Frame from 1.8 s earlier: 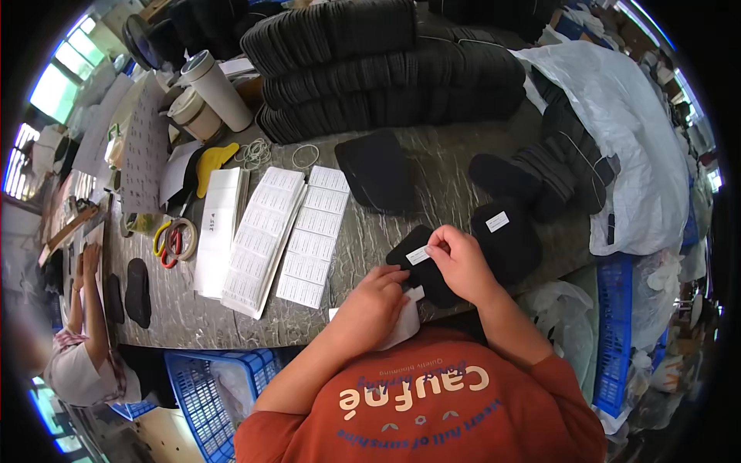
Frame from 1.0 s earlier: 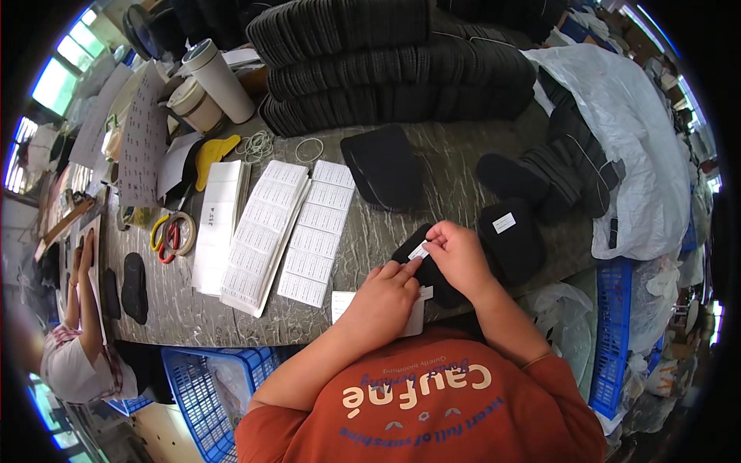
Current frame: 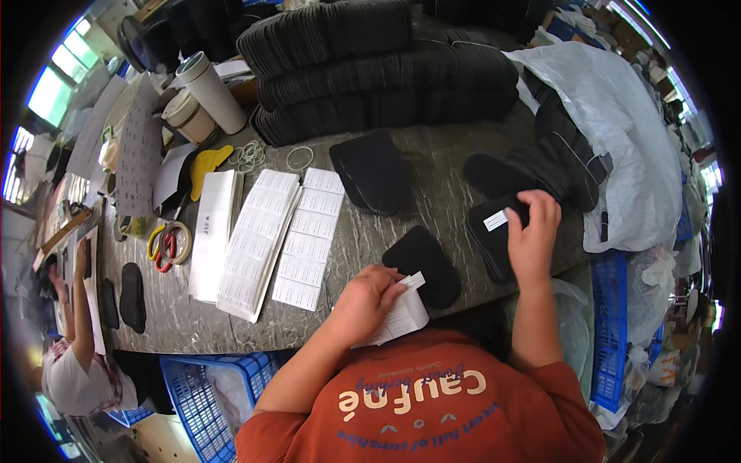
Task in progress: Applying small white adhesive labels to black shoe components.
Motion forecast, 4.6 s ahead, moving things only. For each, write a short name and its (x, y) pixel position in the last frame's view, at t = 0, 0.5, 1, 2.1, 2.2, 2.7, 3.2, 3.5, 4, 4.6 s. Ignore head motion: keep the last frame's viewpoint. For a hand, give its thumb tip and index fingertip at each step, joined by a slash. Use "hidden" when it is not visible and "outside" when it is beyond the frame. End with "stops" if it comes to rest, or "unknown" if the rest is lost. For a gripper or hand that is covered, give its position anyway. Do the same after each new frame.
white label backing sheet: (401, 311) (397, 314) (407, 317) (397, 323) (397, 322) (396, 294) (386, 293) (385, 289) (400, 324) (405, 322)
black insole: (421, 265) (421, 265) (421, 265) (435, 264) (447, 267) (512, 228) stops
small white label: (412, 281) (408, 275) (412, 254) (426, 249) (441, 255) (502, 214) stops
left hand: (399, 288)/(394, 287) (397, 280)/(377, 298) (408, 304)/(398, 296) (395, 306)/(387, 299) (397, 303)/(392, 295) (387, 274)/(380, 284) (382, 279)/(377, 270) (380, 277)/(373, 278) (400, 311)/(391, 303) (403, 312)/(397, 301)
right hand: (519, 207)/(526, 203) (417, 269)/(419, 269) (420, 246)/(421, 245) (435, 231)/(444, 233) (454, 233)/(462, 235) (497, 243)/(493, 226) (399, 294)/(400, 272) (401, 294)/(406, 274) (424, 252)/(425, 251) (414, 258)/(415, 257)

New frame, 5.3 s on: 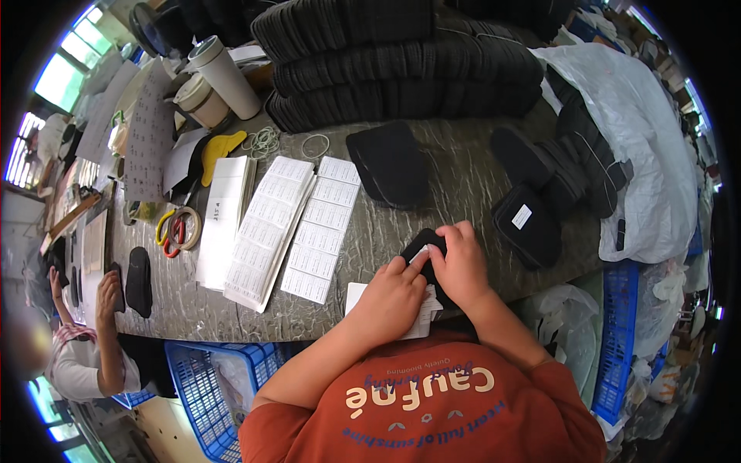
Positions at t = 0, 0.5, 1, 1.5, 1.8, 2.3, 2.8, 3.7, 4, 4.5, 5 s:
white label backing sheet: (417, 317) (406, 317) (400, 304) (404, 324) (406, 323) (411, 322) (403, 319) (369, 306) (384, 311) (387, 313) (402, 313)
stack of black insoles: (389, 164) (389, 164) (389, 164) (389, 164) (389, 164) (389, 164) (389, 164) (429, 259) stops
black insole: (433, 266) (481, 253) (528, 229) (528, 229) (528, 229) (528, 229) (528, 229) hidden hidden hidden hidden
black insole: hidden (432, 266) (432, 266) (432, 266) (432, 266) (431, 269) (458, 263) (533, 229) stops
small white label: (420, 255) (482, 237) (523, 213) (523, 213) (523, 213) (523, 213) (523, 213) hidden hidden hidden hidden
small white label: hidden hidden (421, 287) (418, 260) (417, 258) (417, 256) (450, 246) (523, 209) stops
small white label: hidden hidden hidden hidden hidden hidden hidden hidden hidden (431, 265) (421, 253)
left hand: (419, 297)/(410, 291) (408, 296)/(400, 296) (390, 277)/(389, 273) (410, 306)/(403, 298) (411, 305)/(404, 297) (414, 304)/(407, 298) (405, 304)/(399, 299) (356, 287)/(357, 285) (376, 293)/(369, 296) (378, 290)/(368, 295) (398, 307)/(395, 302)
right hand: (434, 243)/(442, 233) (499, 228)/(508, 228) (427, 285)/(434, 282) (424, 251)/(426, 251) (425, 251)/(427, 249) (424, 253)/(429, 241) (464, 236)/(473, 230) (440, 300)/(438, 257) (423, 309)/(424, 262) (444, 266)/(453, 265) (428, 243)/(433, 243)

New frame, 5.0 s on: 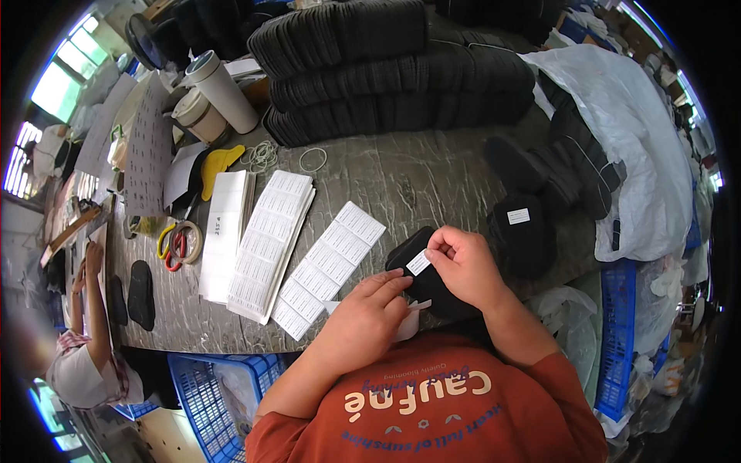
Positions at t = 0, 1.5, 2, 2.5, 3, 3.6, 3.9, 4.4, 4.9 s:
white label backing sheet: (403, 322) (406, 328) (408, 326) (400, 328) (406, 331) (410, 326) (414, 325) (416, 329) (420, 303)
black insole: (432, 271) (481, 257) (526, 230) (526, 230) (526, 230) (526, 230) (526, 230) (526, 230) hidden
black insole: hidden (430, 269) (430, 269) (430, 269) (430, 269) (430, 269) (432, 269) (453, 254) (528, 226)
small white label: (419, 263) (475, 241) (523, 208) (523, 208) (523, 208) (523, 208) (523, 208) (523, 208) hidden
small white label: hidden (420, 306) (422, 292) (411, 295) (427, 257) (420, 257) (420, 255) (447, 238) (526, 202)
left hand: (398, 316)/(395, 311) (402, 311)/(395, 313) (403, 301)/(395, 306) (397, 302)/(387, 308) (419, 324)/(403, 318) (423, 317)/(410, 307) (427, 317)/(412, 307) (408, 323)/(397, 318) (400, 279)/(395, 287)
right hand: (426, 252)/(431, 252) (493, 226)/(502, 230) (430, 296)/(435, 288) (419, 293)/(426, 288) (430, 245)/(434, 246) (425, 249)/(429, 248) (423, 248)/(429, 234) (456, 218)/(466, 217) (430, 307)/(436, 273)

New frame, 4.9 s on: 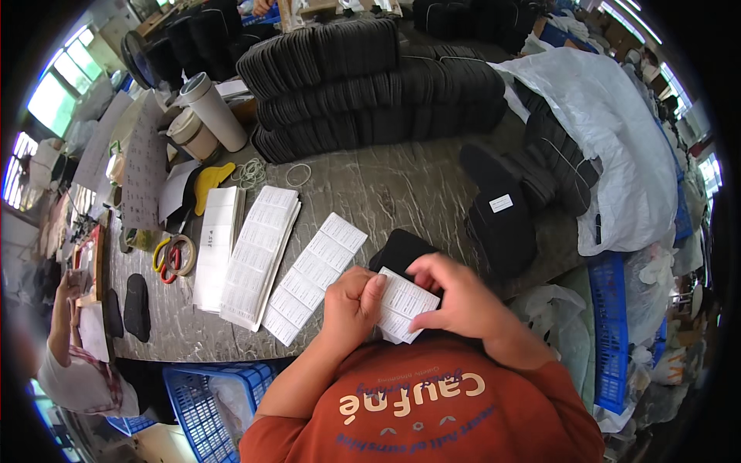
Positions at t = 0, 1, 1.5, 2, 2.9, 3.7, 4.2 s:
white label backing sheet: (403, 306) (339, 306) (338, 306) (337, 307) (395, 314) (338, 328) (335, 326)
black insole: (409, 256) (409, 256) (409, 256) (410, 269) (502, 228) stops
small white label: hidden (407, 262) (403, 266) (401, 261) (499, 208) stops
left hand: (382, 283)/(378, 292) (405, 325)/(388, 320) (405, 322)/(389, 316) (406, 320)/(394, 309) (388, 299)/(383, 300) (398, 320)/(390, 315) (400, 317)/(393, 309)
right hand: (412, 308)/(416, 276) (409, 251)/(413, 250) (404, 254)/(408, 254) (403, 254)/(411, 234) (525, 191)/(530, 185) (406, 254)/(410, 253) (403, 254)/(408, 251)

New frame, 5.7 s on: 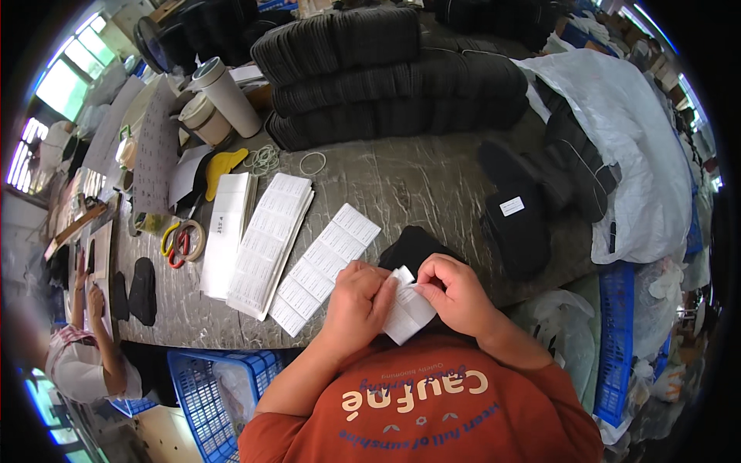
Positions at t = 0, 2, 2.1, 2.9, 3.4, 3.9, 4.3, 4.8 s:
white label backing sheet: (405, 308) (400, 318) (400, 316) (333, 322) (335, 321) (343, 315) (390, 327) (391, 307)
black insole: (421, 253) (518, 227) (515, 228) (520, 227) (520, 227) (520, 227) (520, 227) hidden
black insole: hidden (426, 268) (426, 268) (426, 268) (426, 268) (424, 269) (441, 259) (516, 230)
small white label: (409, 287) (517, 206) (512, 205) (514, 205) (514, 205) (514, 205) (514, 205) hidden
small white label: hidden hidden hidden (414, 257) (409, 261) (410, 253) (440, 241) (509, 209)
left hand: (394, 287)/(388, 293) (395, 302)/(394, 299) (395, 297)/(394, 293) (405, 318)/(393, 313) (406, 316)/(395, 309) (416, 301)/(402, 297) (394, 314)/(384, 312) (379, 273)/(370, 287)
right hand: (417, 286)/(422, 283) (533, 194)/(539, 195) (534, 195)/(539, 194) (422, 244)/(425, 243) (415, 248)/(418, 246) (417, 240)/(425, 231) (455, 224)/(467, 225) (401, 307)/(406, 281)

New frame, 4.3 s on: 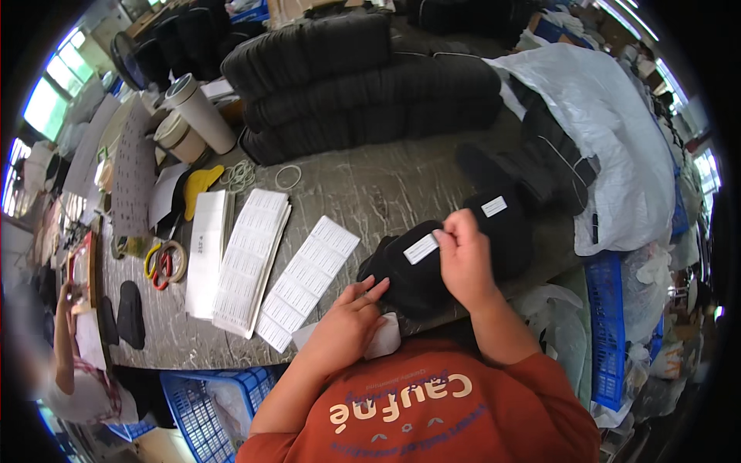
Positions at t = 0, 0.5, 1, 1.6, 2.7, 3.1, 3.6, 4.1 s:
white label backing sheet: (377, 336) (376, 317) (365, 315) (358, 318) (283, 322) (296, 328) (299, 326) (304, 321)
black insole: (424, 266) (498, 231) stops
small white label: (421, 248) (490, 211) stops
left hand: (380, 323)/(370, 322) (362, 283)/(355, 298) (362, 289)/(351, 295) (360, 294)/(351, 287) (369, 330)/(360, 328) (383, 325)/(376, 314) (385, 321)/(379, 310) (391, 315)/(384, 308)
right hand: (436, 230)/(447, 231) (386, 316)/(390, 290) (382, 310)/(382, 281) (390, 295)/(394, 287) (403, 257)/(406, 256) (395, 261)/(397, 259) (394, 261)/(395, 255) (397, 250)/(404, 234)

